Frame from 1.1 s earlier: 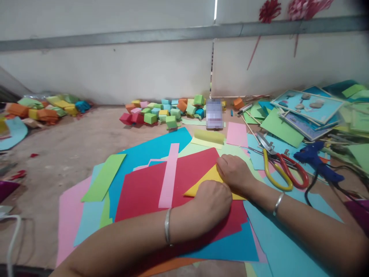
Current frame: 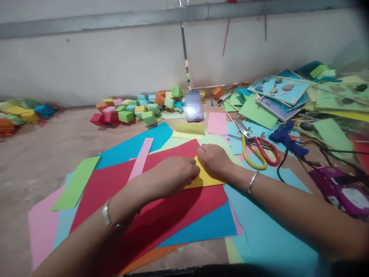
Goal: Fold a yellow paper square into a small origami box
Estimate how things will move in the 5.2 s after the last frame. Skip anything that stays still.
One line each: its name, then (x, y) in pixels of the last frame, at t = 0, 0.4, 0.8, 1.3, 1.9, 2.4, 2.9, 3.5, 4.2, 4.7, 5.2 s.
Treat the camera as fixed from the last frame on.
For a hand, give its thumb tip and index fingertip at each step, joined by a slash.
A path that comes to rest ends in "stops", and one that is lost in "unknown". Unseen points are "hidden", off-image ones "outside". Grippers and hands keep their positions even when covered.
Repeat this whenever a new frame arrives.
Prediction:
yellow paper square: (202, 175) (197, 176) (200, 173) (200, 173) (199, 172) (201, 170) (180, 146) (178, 94) (179, 103) (186, 100) (173, 97)
left hand: (187, 177)/(189, 183) (184, 180)/(185, 175) (184, 181)/(184, 177) (183, 180)/(185, 177) (185, 181)/(186, 176) (156, 144)/(158, 141) unknown
right hand: (203, 154)/(201, 157) (207, 165)/(204, 165) (227, 204)/(214, 186) (244, 192)/(239, 193) (231, 177)/(222, 165) (215, 173)/(214, 156) (204, 137)/(207, 138) (201, 85)/(208, 85) (212, 90)/(211, 85) (211, 90)/(209, 87) (197, 96)/(198, 75)

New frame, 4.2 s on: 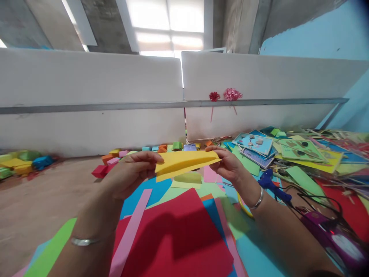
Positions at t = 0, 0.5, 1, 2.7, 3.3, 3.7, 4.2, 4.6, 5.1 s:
yellow paper square: (186, 163) (190, 160) (183, 159) (177, 205) (180, 215) (180, 216) (185, 214) stops
left hand: (159, 164)/(161, 163) (178, 168)/(180, 153) (165, 165)/(168, 155) (165, 199)/(161, 202) (167, 210)/(165, 211) (167, 212)/(168, 211) (183, 198)/(177, 209) (186, 220)/(177, 213) (188, 237)/(177, 213)
right hand: (208, 154)/(207, 150) (207, 154)/(205, 151) (199, 160)/(199, 144) (199, 186)/(193, 190) (190, 198)/(191, 199) stops

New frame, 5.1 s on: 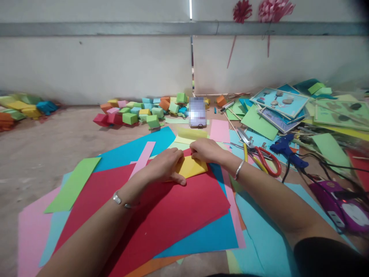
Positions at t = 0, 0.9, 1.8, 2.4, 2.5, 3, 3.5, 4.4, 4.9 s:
yellow paper square: (189, 167) (187, 168) (190, 169) (190, 169) (190, 168) (189, 168) (190, 168) (194, 156) (188, 153)
left hand: (189, 184)/(180, 165) (183, 172)/(176, 169) (187, 166)/(184, 170) (185, 176)/(190, 165) (186, 176)/(188, 164) (186, 177)/(186, 164) (186, 177)/(186, 164) (189, 165)/(188, 170) (178, 137)/(178, 144)
right hand: (194, 155)/(194, 155) (194, 155)/(194, 155) (194, 155)/(194, 155) (197, 155)/(196, 151) (195, 162)/(193, 155) (206, 175)/(212, 166) (207, 171)/(208, 159) (209, 141)/(204, 142) (197, 144)/(202, 148)

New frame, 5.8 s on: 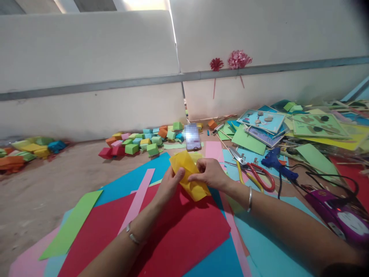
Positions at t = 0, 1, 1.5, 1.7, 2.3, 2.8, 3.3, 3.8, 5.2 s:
yellow paper square: (189, 176) (182, 172) (186, 168) (185, 162) (188, 164) (186, 159) (182, 157) (185, 159) (185, 164)
left hand: (186, 166)/(186, 164) (176, 171)/(175, 162) (178, 172)/(178, 163) (180, 172)/(180, 162) (171, 157)/(176, 160) (176, 164)/(172, 169) (168, 156)/(166, 159) (177, 163)/(170, 162) (176, 165)/(176, 158)

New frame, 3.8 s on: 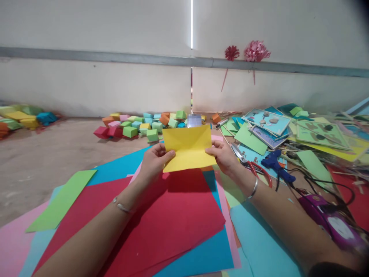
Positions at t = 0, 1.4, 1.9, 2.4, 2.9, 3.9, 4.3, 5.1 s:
yellow paper square: (188, 149) (187, 154) (187, 155) (186, 159) (191, 152) (191, 159) (190, 156) (190, 171)
left hand: (179, 152)/(172, 150) (179, 153)/(177, 147) (179, 154)/(177, 147) (180, 157)/(181, 150) (179, 154)/(167, 139) (183, 154)/(181, 155) (187, 153)/(183, 157) (186, 152)/(182, 156)
right hand: (204, 152)/(203, 146) (199, 154)/(201, 154) (200, 157)/(198, 156) (199, 158)/(195, 154) (203, 151)/(205, 135) (199, 152)/(199, 142) (201, 145)/(201, 150) (199, 149)/(200, 157)

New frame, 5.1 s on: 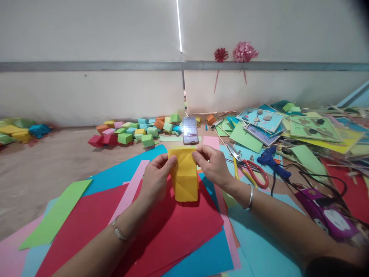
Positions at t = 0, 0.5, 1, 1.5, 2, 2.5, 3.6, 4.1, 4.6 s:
yellow paper square: (184, 175) (185, 184) (187, 179) (185, 181) (197, 193) (203, 166) (188, 194) (181, 194) (183, 192)
left hand: (180, 156)/(176, 160) (180, 157)/(176, 160) (174, 153)/(170, 157) (179, 156)/(173, 160) (198, 172)/(189, 178) (190, 167)/(182, 172) (190, 181)/(185, 191) (168, 188)/(161, 193) (173, 162)/(170, 172)
right hand: (193, 152)/(194, 160) (191, 156)/(193, 164) (194, 153)/(191, 160) (191, 152)/(190, 149) (198, 155)/(200, 160) (209, 139)/(211, 145) (202, 180)/(200, 179) (201, 180)/(198, 180) (204, 176)/(199, 178)

